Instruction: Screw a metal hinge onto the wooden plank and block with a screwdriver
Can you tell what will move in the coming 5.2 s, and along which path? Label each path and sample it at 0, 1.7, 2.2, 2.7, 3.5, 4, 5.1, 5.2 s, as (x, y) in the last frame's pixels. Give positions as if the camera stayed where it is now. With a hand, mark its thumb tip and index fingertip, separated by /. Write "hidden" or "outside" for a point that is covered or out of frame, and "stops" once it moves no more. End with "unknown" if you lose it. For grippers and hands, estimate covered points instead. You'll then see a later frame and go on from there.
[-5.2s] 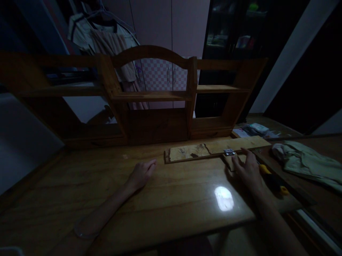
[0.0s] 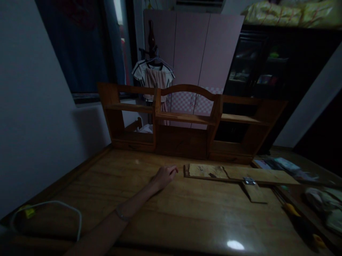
yellow and black screwdriver: (297, 219) (297, 219) (297, 219) (297, 219) (296, 213) (287, 196) (194, 147) (193, 147)
wooden plank with hinged block: (240, 175) (240, 175) (240, 174) (223, 172) (175, 171) stops
left hand: (175, 170)/(179, 172) (172, 168)/(175, 170) (222, 184)/(220, 167) (211, 180)/(209, 165) (167, 183)/(171, 160) (180, 186)/(185, 173) (176, 179)/(184, 176) (175, 179)/(184, 176)

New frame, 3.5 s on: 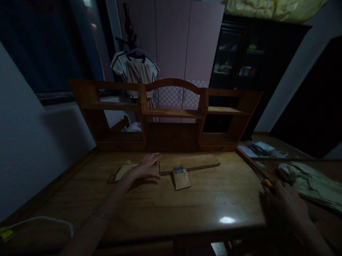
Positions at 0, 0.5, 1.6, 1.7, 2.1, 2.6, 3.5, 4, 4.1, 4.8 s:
yellow and black screwdriver: (270, 186) (263, 175) (183, 142) (182, 142) (181, 143) (180, 143) (178, 144) stops
left hand: (161, 179)/(163, 156) (173, 180)/(178, 167) (169, 174)/(177, 170) (168, 175)/(177, 170) stops
right hand: (266, 187)/(271, 188) (263, 178)/(269, 178) (182, 142)/(185, 135) (181, 143)/(184, 136) (180, 143)/(183, 137) (180, 145)/(181, 136) (176, 143)/(174, 134) (177, 143)/(173, 131) stops

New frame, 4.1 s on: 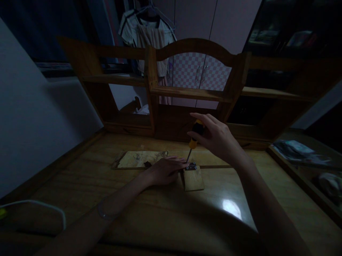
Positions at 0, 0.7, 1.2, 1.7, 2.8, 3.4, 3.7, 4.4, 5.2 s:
right hand: (192, 134)/(190, 115) (192, 133)/(189, 117) (198, 138)/(194, 124) (192, 136)/(188, 117) (196, 133)/(191, 116) (192, 135)/(193, 118) (195, 134)/(191, 118) (191, 135)/(191, 115) (196, 136)/(190, 116)

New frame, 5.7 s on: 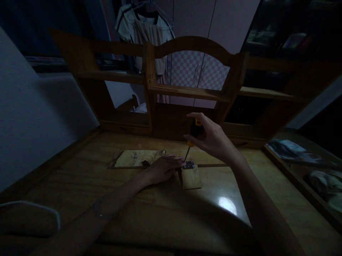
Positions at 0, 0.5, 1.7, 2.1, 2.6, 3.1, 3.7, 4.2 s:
left hand: (177, 168)/(188, 166) (185, 163)/(187, 160) stops

